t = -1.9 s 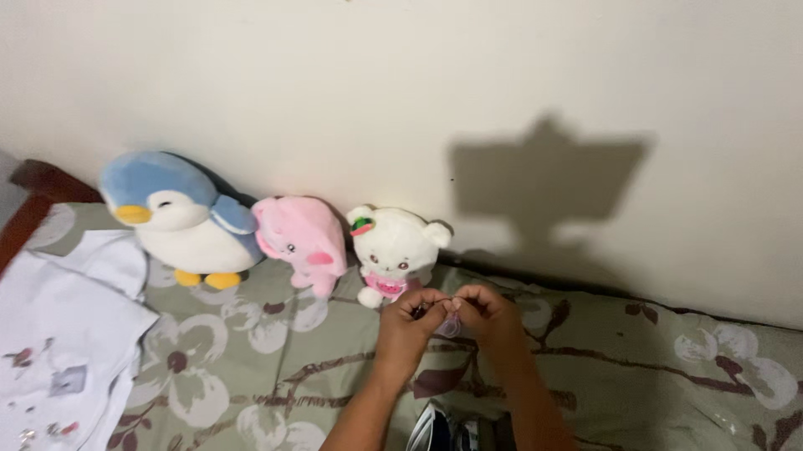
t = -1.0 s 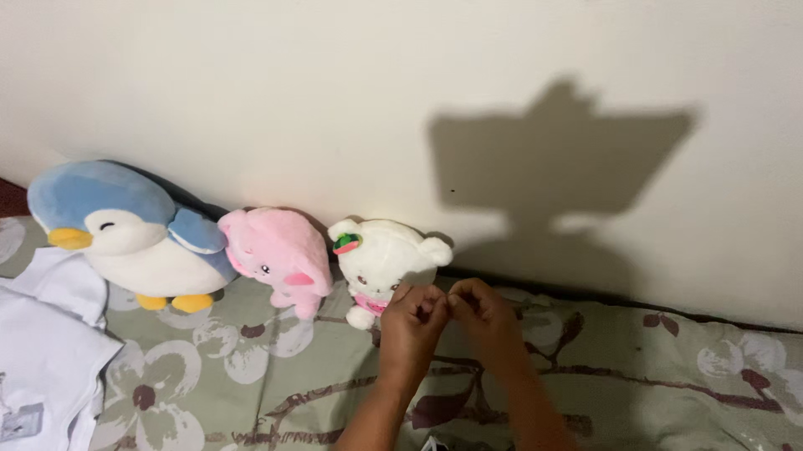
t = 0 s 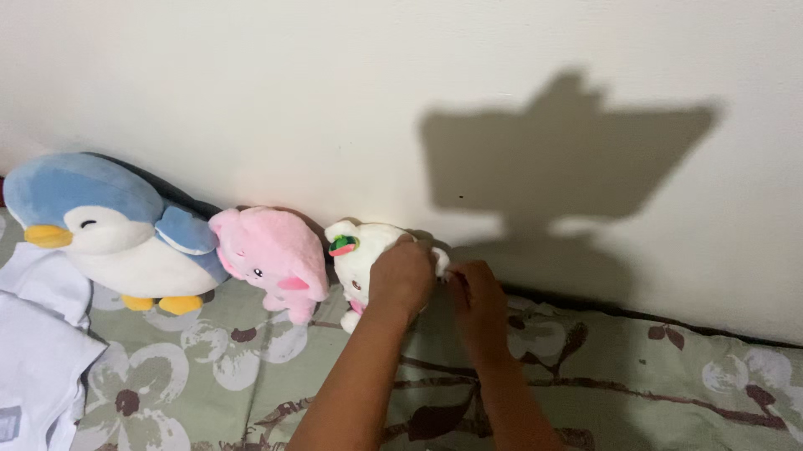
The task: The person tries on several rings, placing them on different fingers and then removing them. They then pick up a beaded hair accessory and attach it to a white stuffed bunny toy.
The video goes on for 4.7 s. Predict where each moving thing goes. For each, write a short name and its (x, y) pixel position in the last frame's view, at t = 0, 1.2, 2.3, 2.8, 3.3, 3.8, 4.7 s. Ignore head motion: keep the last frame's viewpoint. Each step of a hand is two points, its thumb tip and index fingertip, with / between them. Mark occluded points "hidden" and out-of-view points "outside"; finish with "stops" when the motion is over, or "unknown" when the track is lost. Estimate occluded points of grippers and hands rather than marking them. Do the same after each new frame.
left hand: (431, 255)/(428, 253) (431, 264)/(423, 261) (410, 256)/(413, 249) outside/(380, 443) outside outside outside
right hand: (449, 275)/(451, 272) (442, 277)/(441, 272) (452, 313)/(462, 295) outside/(468, 444) outside outside outside

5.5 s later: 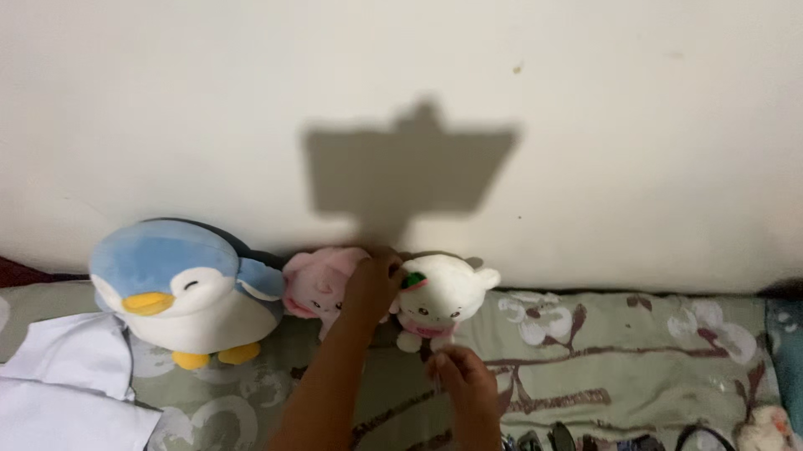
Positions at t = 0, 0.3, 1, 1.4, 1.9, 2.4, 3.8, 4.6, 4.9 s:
white plush toy with pink watermelon outfit: (439, 296) (457, 305) (462, 285) (461, 281) (462, 279) (459, 277) (457, 273) stops
purple teardrop dangling earring: hidden hidden (427, 328) (429, 320) (429, 313) (427, 309) (426, 304) (423, 300) (419, 301)
left hand: (405, 269)/(398, 265) (424, 287)/(417, 289) (429, 282)/(425, 288) (431, 284)/(428, 288) (427, 282)/(421, 291) (427, 283)/(423, 290) (422, 285)/(421, 282) (415, 284)/(417, 280) (413, 284)/(416, 281)
right hand: (444, 357)/(436, 358) (434, 320)/(427, 317) (437, 307)/(433, 305) (443, 304)/(439, 300) (436, 302)/(432, 301) (433, 300)/(432, 296) (436, 290)/(437, 286) (432, 285)/(433, 284) (428, 286)/(429, 283)

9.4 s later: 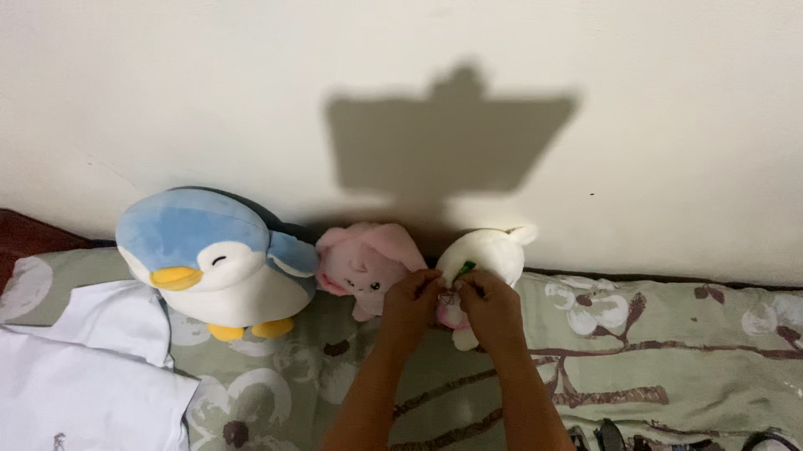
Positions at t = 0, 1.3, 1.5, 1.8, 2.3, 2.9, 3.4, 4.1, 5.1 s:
white plush toy with pink watermelon outfit: (481, 266) (483, 265) (484, 264) (482, 267) (481, 284) (510, 305) hidden hidden hidden
left hand: (441, 281)/(442, 274) (436, 283)/(442, 272) (437, 284)/(442, 275) (438, 280)/(440, 272) (437, 279)/(439, 270) (450, 285)/(461, 281) unknown
right hand: (462, 283)/(461, 282) (462, 284)/(460, 282) (460, 283)/(460, 281) (456, 288)/(456, 284) (494, 293)/(507, 276) (535, 324)/(558, 279) unknown

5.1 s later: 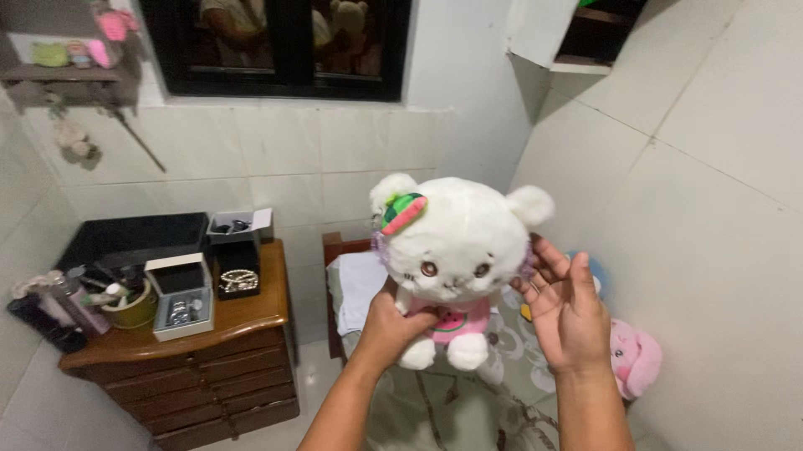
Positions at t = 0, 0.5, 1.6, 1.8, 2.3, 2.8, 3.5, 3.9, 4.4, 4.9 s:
white plush toy with pink watermelon outfit: (452, 268) (362, 315) (259, 379) (270, 392) (302, 421) outside outside outside outside outside
purple teardrop dangling earring: (379, 246) (283, 283) hidden hidden (195, 378) (212, 427) outside outside outside outside
purple teardrop dangling earring: (528, 264) (433, 287) hidden hidden hidden hidden hidden hidden hidden hidden
left hand: (437, 319)/(425, 279) (359, 356)/(348, 322) (250, 435)/(255, 401) (253, 450)/(254, 409) (172, 424)/(220, 388) (82, 429)/(210, 393) outside outside outside outside
right hand: (587, 257)/(534, 239) (482, 278)/(436, 275) (331, 408)/(342, 360) outside/(319, 374) outside/(332, 399) outside/(358, 442) outside outside outside outside

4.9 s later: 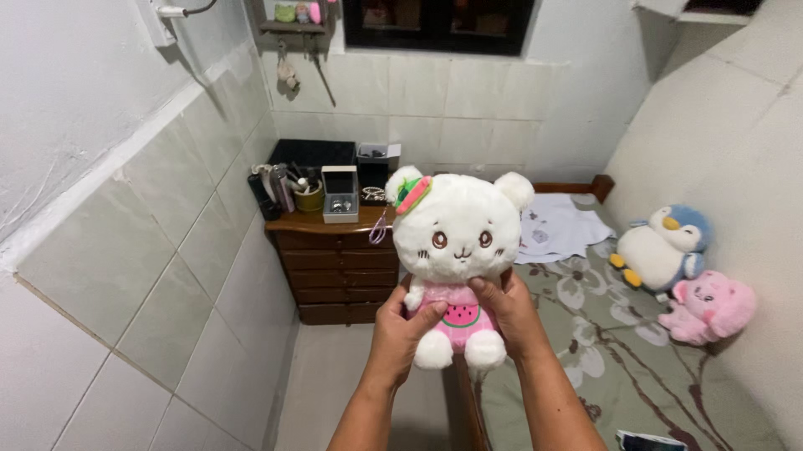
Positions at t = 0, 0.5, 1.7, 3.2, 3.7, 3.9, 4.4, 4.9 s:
white plush toy with pink watermelon outfit: (457, 266) (409, 203) (414, 146) (563, 141) (621, 202) (634, 246) (527, 367) (470, 376)
purple teardrop dangling earring: (379, 229) hidden hidden (548, 108) (636, 159) (663, 198) hidden hidden
left hand: (444, 304)/(434, 271) (398, 229)/(394, 212) (402, 161)/(401, 153) (536, 144)/(549, 144) (586, 192)/(604, 197) (598, 229)/(615, 237) (499, 335)/(522, 351) (443, 345)/(469, 363)
right hand: (476, 279)/(475, 256) (432, 227)/(433, 207) (427, 166)/(427, 160) (557, 159)/(571, 158) (599, 221)/(626, 229) (606, 263)/(637, 277) (489, 370)/(517, 400) (432, 375)/(453, 408)

